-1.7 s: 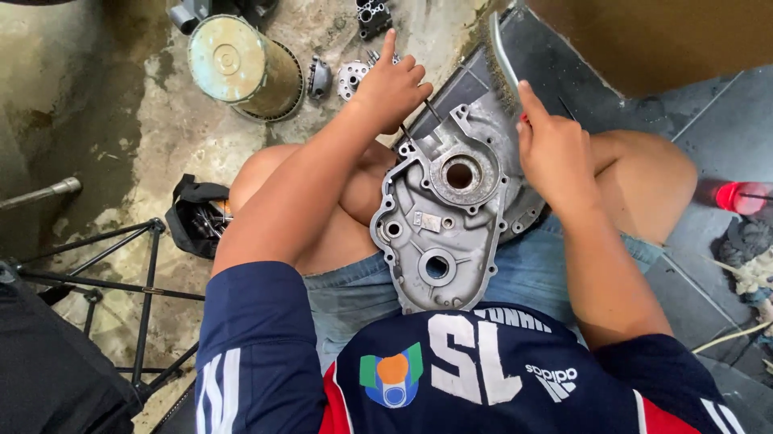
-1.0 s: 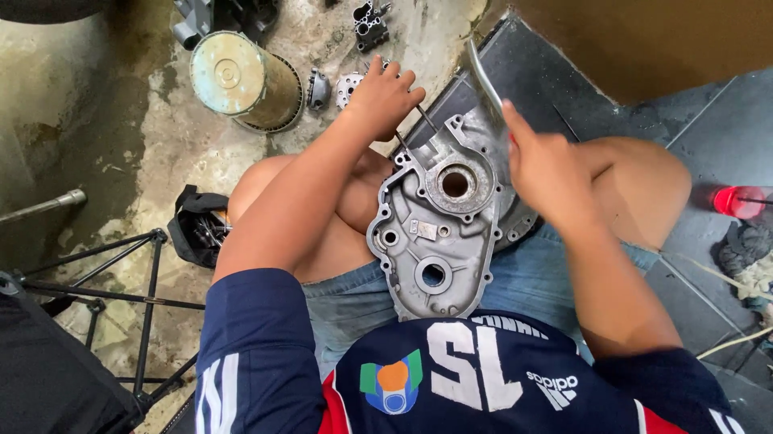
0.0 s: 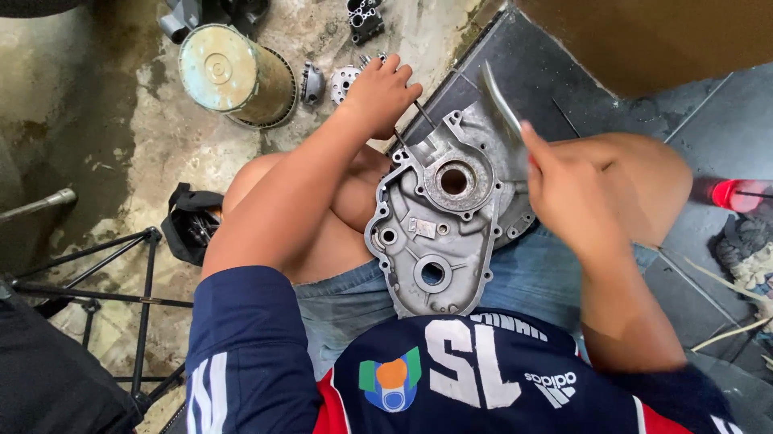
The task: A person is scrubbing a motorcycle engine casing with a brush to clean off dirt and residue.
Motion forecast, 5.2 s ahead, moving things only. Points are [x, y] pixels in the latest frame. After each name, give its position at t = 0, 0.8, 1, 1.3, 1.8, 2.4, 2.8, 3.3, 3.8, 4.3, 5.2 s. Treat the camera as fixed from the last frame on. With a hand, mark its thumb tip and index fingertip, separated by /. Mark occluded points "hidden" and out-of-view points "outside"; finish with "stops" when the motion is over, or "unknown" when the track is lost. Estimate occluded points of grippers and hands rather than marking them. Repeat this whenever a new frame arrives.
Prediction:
wire brush with red and white handle: [515, 122] [487, 86] [519, 149] [496, 107] [528, 145] [538, 154] [501, 104] [510, 89] [509, 108] [533, 144] [499, 94]
right hand: [537, 166]/[529, 129] [511, 137]/[503, 94] [539, 195]/[532, 152] [522, 153]/[515, 115] [549, 189]/[544, 153] [561, 192]/[546, 159] [522, 140]/[515, 112] [529, 129]/[526, 99] [529, 147]/[527, 116] [550, 180]/[547, 148] [520, 133]/[516, 103]

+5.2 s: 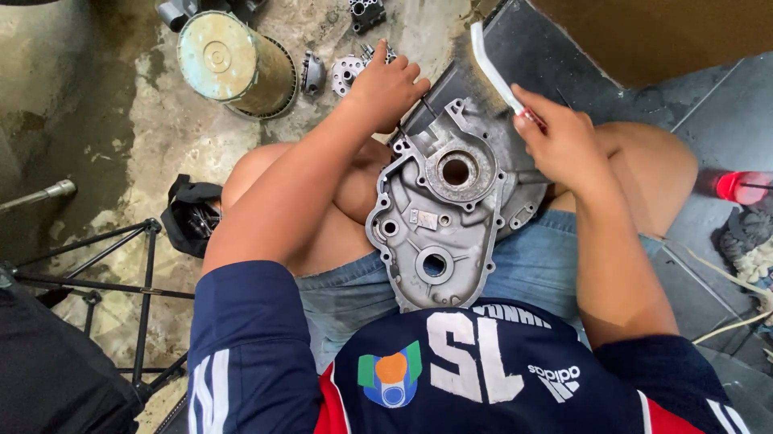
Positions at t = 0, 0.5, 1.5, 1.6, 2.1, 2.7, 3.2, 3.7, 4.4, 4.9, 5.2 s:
wire brush with red and white handle: [502, 87] [510, 84] [547, 148] [546, 131] [550, 153] [543, 148] [530, 140] [519, 121] [541, 148] [542, 149] [536, 102]
right hand: [524, 126]/[520, 96] [525, 129]/[522, 93] [556, 190]/[559, 153] [555, 169]/[557, 135] [561, 192]/[562, 154] [553, 192]/[555, 151] [552, 181]/[547, 145] [538, 168]/[534, 129] [554, 208]/[550, 157] [557, 206]/[562, 159] [548, 165]/[553, 117]

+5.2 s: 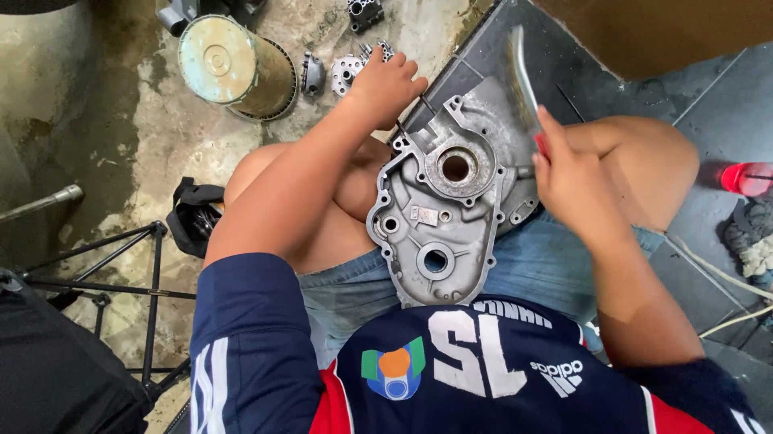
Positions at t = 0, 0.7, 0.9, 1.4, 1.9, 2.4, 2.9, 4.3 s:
wire brush with red and white handle: [530, 100] [539, 90] [539, 142] [535, 105] [531, 75] [525, 67] [520, 103] [515, 79]
right hand: [543, 162]/[548, 114] [542, 152]/[554, 103] [547, 197]/[554, 149] [542, 163]/[548, 117] [542, 133]/[544, 89] [537, 127]/[539, 81] [529, 162]/[535, 115] [535, 136]/[533, 90]

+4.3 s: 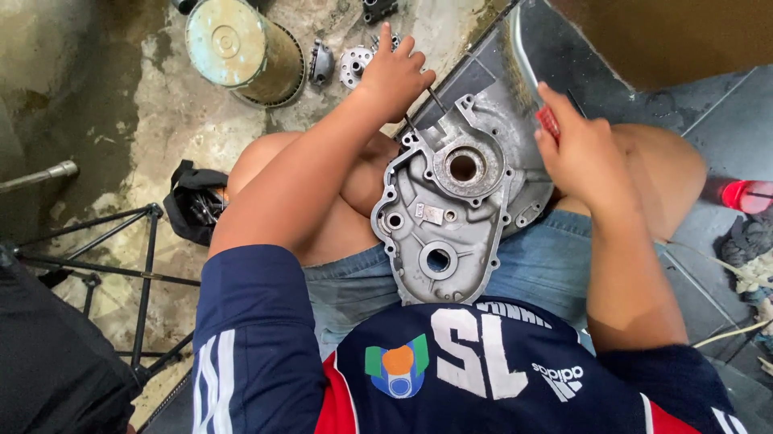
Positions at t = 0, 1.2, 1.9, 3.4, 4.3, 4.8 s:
wire brush with red and white handle: [531, 80] [531, 71] [536, 98] [547, 146] [518, 89] [520, 88]
right hand: [548, 138]/[549, 91] [545, 125]/[545, 80] [549, 152]/[551, 109] [555, 188]/[559, 151] [532, 139]/[529, 100] [533, 137]/[529, 100]

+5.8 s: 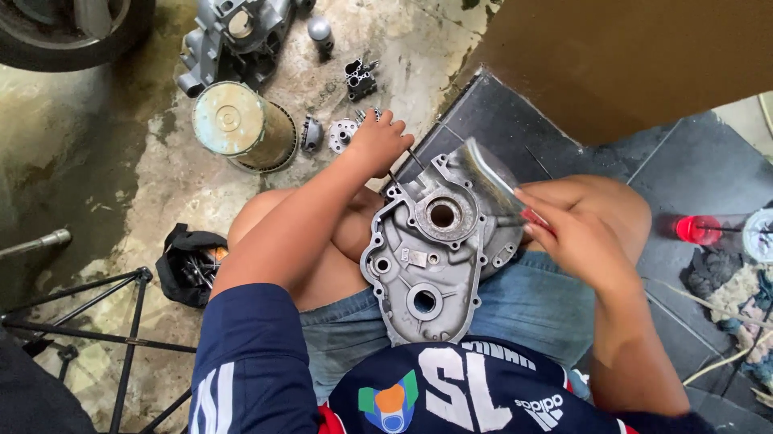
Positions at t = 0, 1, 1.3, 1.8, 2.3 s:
wire brush with red and white handle: [505, 186] [478, 158] [496, 166] [511, 184] [494, 154]
right hand: [535, 231]/[521, 193] [505, 203]/[493, 170] [516, 210]/[506, 175] [531, 222]/[525, 188] [511, 200]/[505, 166]

